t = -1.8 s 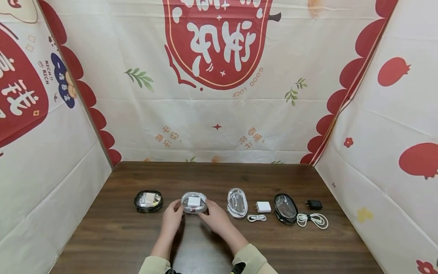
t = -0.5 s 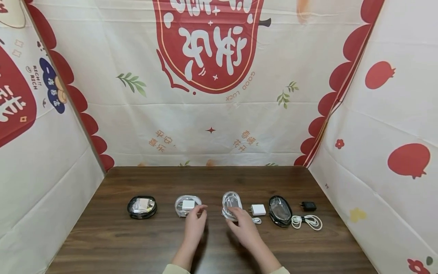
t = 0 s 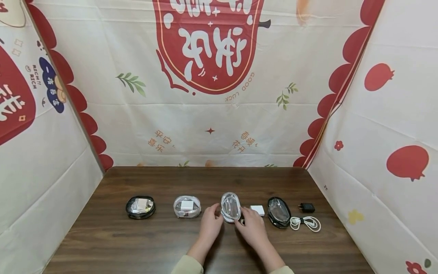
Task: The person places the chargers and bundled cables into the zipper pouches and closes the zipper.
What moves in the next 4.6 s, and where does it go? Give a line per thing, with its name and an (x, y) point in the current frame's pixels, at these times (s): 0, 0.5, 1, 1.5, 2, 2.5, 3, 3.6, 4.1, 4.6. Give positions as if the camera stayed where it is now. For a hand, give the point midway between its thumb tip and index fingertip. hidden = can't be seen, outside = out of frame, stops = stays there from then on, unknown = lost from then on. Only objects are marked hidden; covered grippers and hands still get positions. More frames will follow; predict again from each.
clear zipper pouch with white trim: (231, 207) (229, 207) (227, 208) (227, 208) (228, 208) (226, 209) (225, 212) (225, 213) (225, 214) (228, 216)
small bundled white cable: (253, 222) (253, 222) (253, 222) (253, 222) (253, 222) (253, 222) (253, 222) (247, 222) (248, 221) (246, 217)
left hand: (227, 211) (230, 212) (232, 213) (229, 210) (228, 211) (224, 206) (222, 203) (220, 203) (221, 203) (224, 205)
right hand: (244, 214) (239, 216) (236, 219) (238, 216) (235, 218) (229, 224) (228, 226) (260, 219) (261, 226) (259, 220)

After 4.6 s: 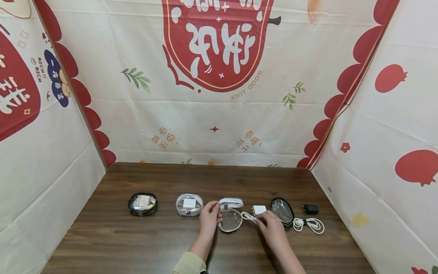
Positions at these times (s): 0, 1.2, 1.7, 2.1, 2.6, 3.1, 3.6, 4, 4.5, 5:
small bundled white cable: (250, 218) (230, 217) stops
white charger: (259, 209) (259, 209) (259, 209) (258, 212) (259, 210) (258, 211) (246, 219) (241, 225) stops
left hand: (227, 204) (229, 206) (228, 205) (227, 204) (227, 203) (228, 203) (233, 206) stops
right hand: (263, 220) (243, 215) (245, 216) (256, 212) (265, 212) (264, 212) (253, 220) (248, 226) (247, 226) (251, 219)

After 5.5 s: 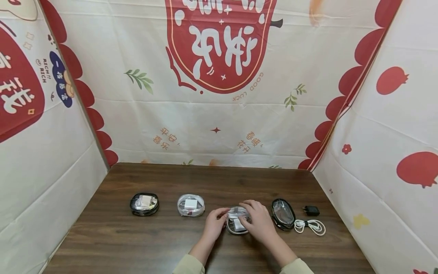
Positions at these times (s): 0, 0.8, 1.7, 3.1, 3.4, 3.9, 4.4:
left hand: (236, 213) (238, 213) (236, 216) (230, 224) (228, 216) (228, 210) (227, 214)
right hand: (246, 211) (243, 221) (243, 225) (241, 227) (242, 228) (237, 223) unknown

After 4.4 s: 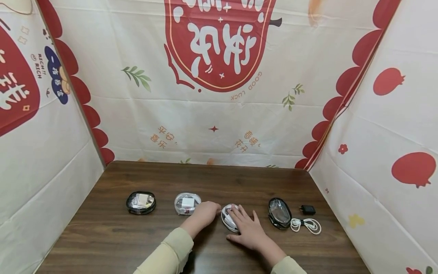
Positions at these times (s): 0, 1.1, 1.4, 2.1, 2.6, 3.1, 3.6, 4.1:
left hand: (224, 213) (228, 225) (227, 219) (228, 212) (225, 215) (223, 220) (226, 229) (226, 225)

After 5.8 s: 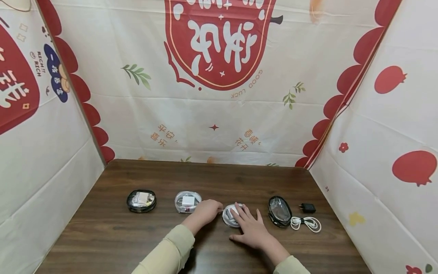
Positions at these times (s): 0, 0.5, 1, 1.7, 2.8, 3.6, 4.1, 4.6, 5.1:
left hand: (226, 212) (224, 216) (225, 221) (227, 218) (226, 214) (227, 221) (230, 227) stops

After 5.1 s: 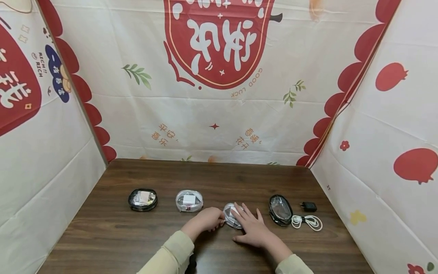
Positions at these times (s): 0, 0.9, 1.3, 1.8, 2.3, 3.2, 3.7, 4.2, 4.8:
clear zipper pouch with white trim: (235, 215) (236, 216) (236, 215) (237, 214) (233, 206) (231, 201) stops
white charger: (235, 212) (236, 212) (236, 211) (236, 211) (232, 204) (230, 198) stops
left hand: (228, 224) (234, 225) (230, 212) (231, 215) (231, 213) (229, 208) (239, 207) (263, 215) (280, 219)
right hand: (238, 223) (239, 218) (249, 213) (252, 223) (246, 215) (244, 209) (253, 214) (286, 213) (288, 216)

